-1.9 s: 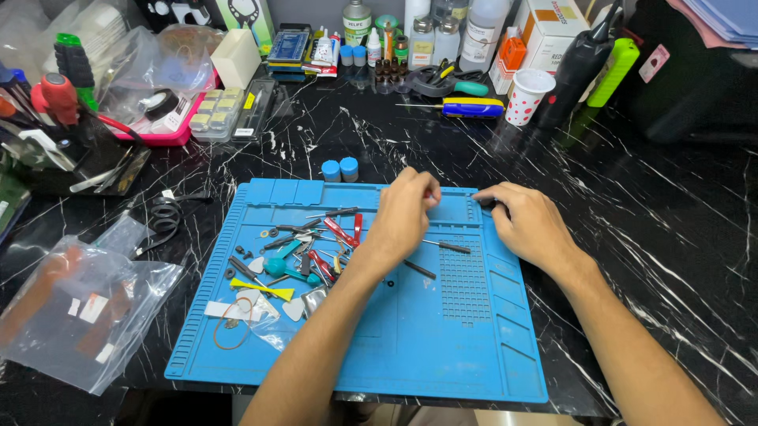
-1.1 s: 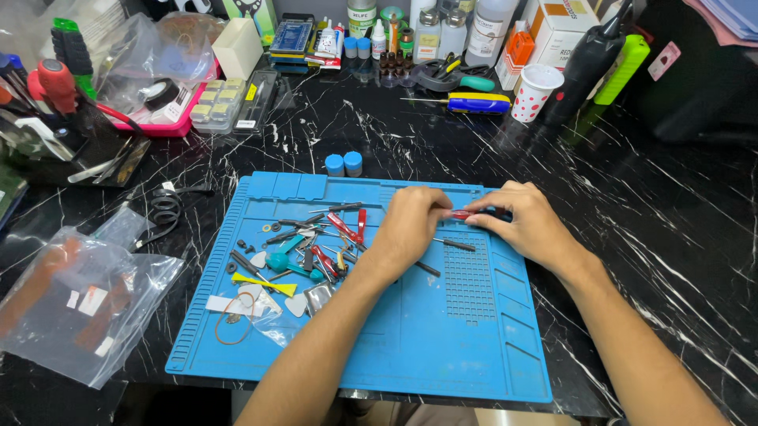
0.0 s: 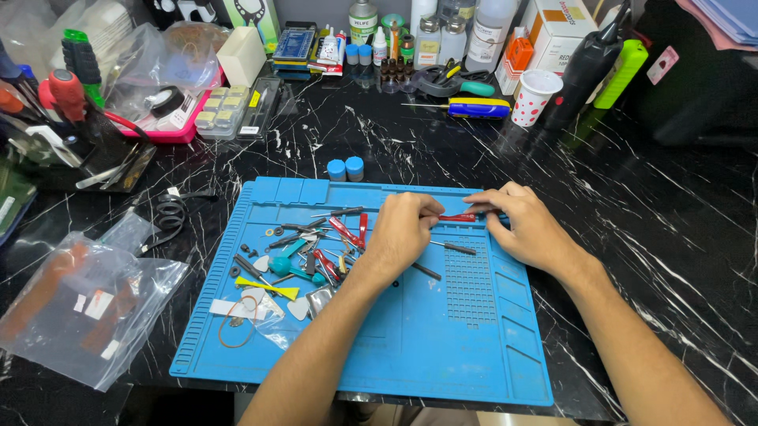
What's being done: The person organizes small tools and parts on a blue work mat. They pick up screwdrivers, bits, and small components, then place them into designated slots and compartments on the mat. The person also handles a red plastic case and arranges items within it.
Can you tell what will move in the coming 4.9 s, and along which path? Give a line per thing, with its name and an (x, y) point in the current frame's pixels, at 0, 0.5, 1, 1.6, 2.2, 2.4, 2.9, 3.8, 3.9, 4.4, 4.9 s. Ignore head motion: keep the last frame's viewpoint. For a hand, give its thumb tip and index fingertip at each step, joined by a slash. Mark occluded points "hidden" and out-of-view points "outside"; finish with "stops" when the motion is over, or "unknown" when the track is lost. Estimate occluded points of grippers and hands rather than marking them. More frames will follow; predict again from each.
red-handled mini screwdriver: (362, 227) (363, 226) (364, 226) (466, 212) (454, 214) stops
red-handled mini screwdriver: (345, 232) (345, 232) (345, 232) (345, 232) (345, 232) (345, 232) (357, 233) (381, 235) (395, 234) (439, 237) (475, 196)
twisted brown rubber band: hidden hidden hidden hidden hidden hidden hidden hidden hidden (436, 254) (453, 280)
left hand: (433, 218)/(443, 210) (411, 216)/(422, 201) (387, 236)/(365, 221) (462, 212)/(460, 209) (437, 208)/(451, 208) (439, 208)/(454, 206) (340, 227)/(366, 211) (384, 242)/(391, 232) (408, 245)/(409, 236) (438, 233)/(447, 219) (461, 191)/(445, 172)
right hand: (487, 215)/(466, 203) (475, 217)/(457, 201) (432, 242)/(422, 234) (483, 208)/(476, 200) (469, 211)/(463, 210) (479, 211)/(465, 207) (444, 225)/(434, 213) (435, 230)/(422, 217) (427, 248)/(416, 225) (454, 227)/(438, 223) (478, 204)/(476, 188)

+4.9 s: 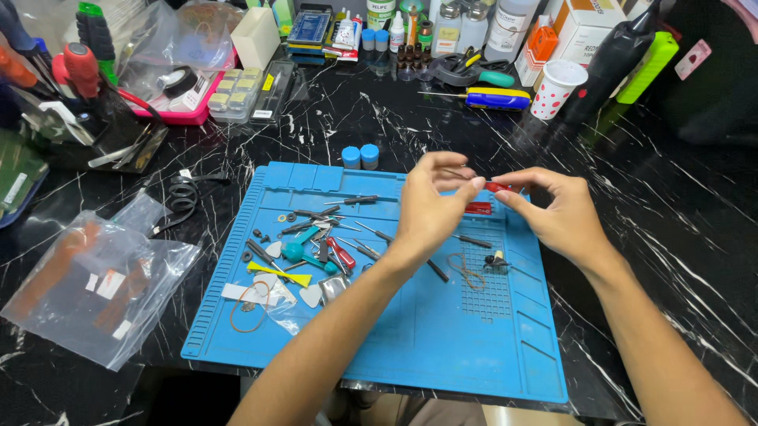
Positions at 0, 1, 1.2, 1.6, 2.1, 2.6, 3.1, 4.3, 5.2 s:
red-handled mini screwdriver: (496, 187) (475, 201) (475, 200) (467, 199) stops
red-handled mini screwdriver: (341, 253) (341, 253) (341, 253) (341, 253) (346, 256) (369, 232) (473, 196) (472, 191) (462, 193)
left hand: (481, 182)/(464, 162) (459, 194)/(465, 190) (462, 195)/(465, 190) (446, 224)/(444, 205) (338, 267)/(351, 258) (366, 233)/(375, 228) (475, 193)/(478, 170) (434, 197)/(451, 188) (325, 231)/(338, 217)
right hand: (497, 196)/(495, 179) (490, 197)/(479, 186) (491, 197)/(479, 188) (478, 206)/(466, 197) (392, 241)/(381, 238) (405, 232)/(391, 216) (482, 197)/(479, 184) (495, 189)/(485, 187) (392, 209)/(381, 201)

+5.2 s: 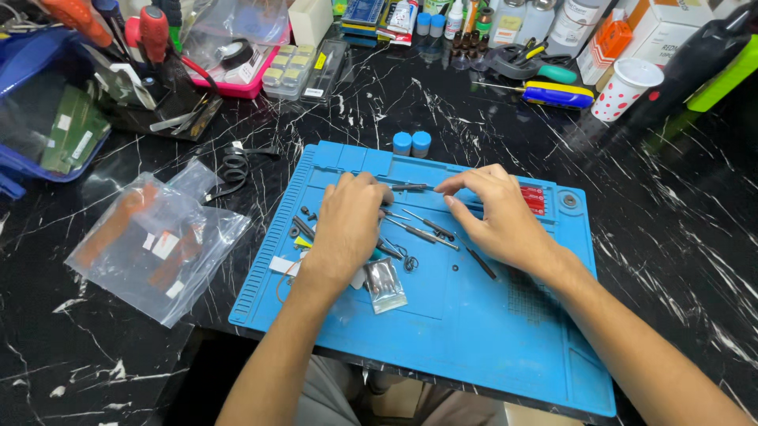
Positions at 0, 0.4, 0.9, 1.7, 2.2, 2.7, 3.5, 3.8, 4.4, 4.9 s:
black mini screwdriver: (481, 263) (481, 263) (481, 263) (481, 263) (481, 263) (481, 263) (474, 252) (478, 248) (507, 153) hidden
left hand: (373, 215)/(387, 202) (378, 207)/(384, 203) (427, 181)/(433, 182) (470, 172)/(479, 172) (459, 175)/(472, 172) (463, 174)/(471, 177) (442, 230)/(448, 228) (457, 235)/(464, 223) (491, 170)/(495, 160) (461, 175)/(465, 173)
right hand: (449, 198)/(438, 189) (495, 188)/(488, 178) (528, 186)/(517, 176) (538, 186)/(526, 175) (536, 188)/(525, 178) (534, 189)/(524, 179) (479, 264)/(486, 256) (480, 258)/(494, 264) (503, 166)/(505, 166) (523, 170)/(520, 162)

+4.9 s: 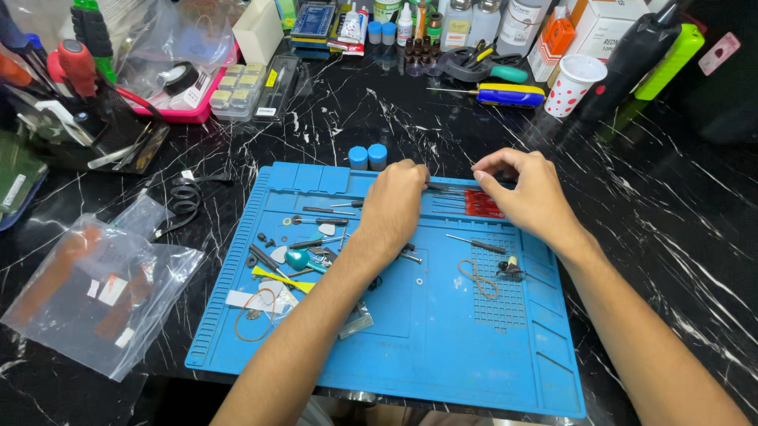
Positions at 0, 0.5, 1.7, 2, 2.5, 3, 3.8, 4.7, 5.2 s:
black mini screwdriver: (439, 187) (444, 186) (439, 184) (442, 186) hidden hidden (440, 266) stops
black mini screwdriver: hidden hidden (462, 169) (464, 168) (458, 173) (460, 173) (437, 276) (432, 282) (430, 282)
left hand: (419, 185)/(423, 182) (423, 180)/(429, 178) (424, 189)/(427, 175) (424, 188)/(427, 179) (417, 188)/(427, 171) (403, 192)/(420, 169) (409, 290)/(416, 289) (428, 295)/(423, 292) (447, 246)/(447, 231)
right hand: (478, 176)/(474, 168) (489, 176)/(486, 170) (488, 170)/(484, 168) (492, 171)/(487, 168) (487, 177)/(482, 175) (486, 175)/(483, 174) (467, 272)/(463, 271) (485, 235)/(483, 204) (466, 223)/(466, 189)

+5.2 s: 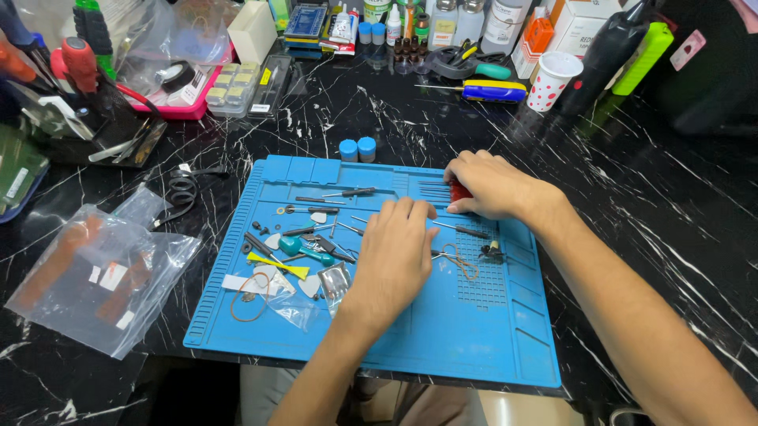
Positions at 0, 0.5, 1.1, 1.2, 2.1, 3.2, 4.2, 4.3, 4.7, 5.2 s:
red-handled mini screwdriver: (456, 200) (461, 195) (478, 201) (481, 195) (524, 236) hidden hidden hidden (515, 236) (515, 236)
red-handled mini screwdriver: (457, 194) (462, 188) hidden hidden hidden hidden hidden hidden (520, 231) (520, 231)
red-handled mini screwdriver: (456, 188) (462, 183) hidden hidden hidden hidden hidden hidden (525, 229) (525, 229)
red-handled mini screwdriver: (456, 182) (463, 178) hidden hidden (543, 233) hidden hidden hidden (527, 223) (527, 223)
black mini screwdriver: (425, 249) (425, 249) (425, 249) (425, 249) (425, 249) (425, 249) (438, 251) (435, 251) (437, 188) (441, 179)
black mini screwdriver: (471, 232) (471, 232) (471, 232) (471, 232) (409, 155) (417, 174) (426, 176) stops
left hand: (432, 230)/(431, 216) (433, 203)/(427, 192) (439, 191)/(434, 195) (439, 177)/(437, 181) (420, 165)/(422, 150) (398, 172)/(407, 172) (432, 251)/(437, 243) (426, 250)/(430, 249) (433, 185)/(429, 191) (430, 179)/(427, 175)
right hand: (451, 211)/(452, 179) (450, 215)/(454, 186) (450, 198)/(453, 192) (457, 186)/(456, 187) (485, 218)/(496, 199) (439, 176)/(440, 172) (465, 254)/(466, 247) (455, 247)/(462, 241) (469, 174)/(465, 182) (466, 181)/(462, 174)

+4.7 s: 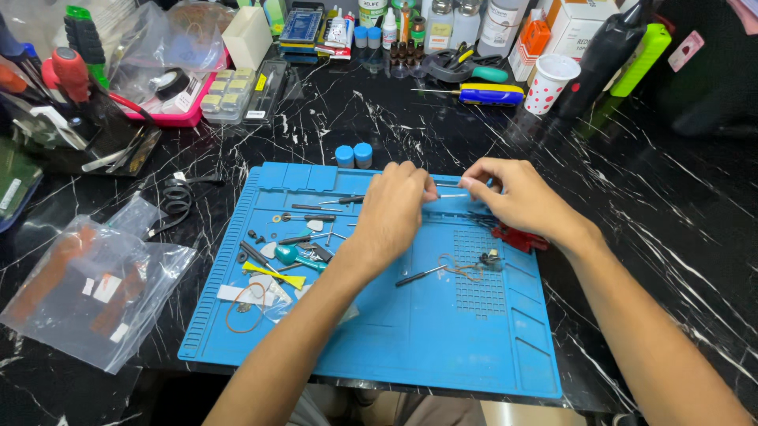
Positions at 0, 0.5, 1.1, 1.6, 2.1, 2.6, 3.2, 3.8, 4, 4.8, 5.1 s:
black mini screwdriver: (411, 278) (411, 278) (411, 278) (425, 241) (439, 191) (419, 194) stops
black mini screwdriver: hidden hidden hidden hidden hidden hidden (377, 222) (439, 194) (426, 195) (436, 196) (417, 198)
left hand: (430, 193)/(426, 199) (427, 187)/(424, 183) (423, 251)/(410, 240) (417, 243)/(411, 242) (424, 189)/(418, 180) (411, 208)/(403, 196) (323, 213)/(326, 212) (434, 189)/(432, 183) (428, 195)/(426, 187) (427, 195)/(425, 188) (353, 193)/(356, 185)
right hand: (466, 182)/(462, 189) (463, 188)/(459, 181) (456, 205)/(448, 198) (463, 187)/(459, 180) (462, 193)/(461, 186) (455, 195)/(454, 186) (389, 217)/(383, 210) (455, 202)/(449, 194) (453, 201)/(448, 197) (460, 199)/(458, 192) (432, 206)/(429, 197)

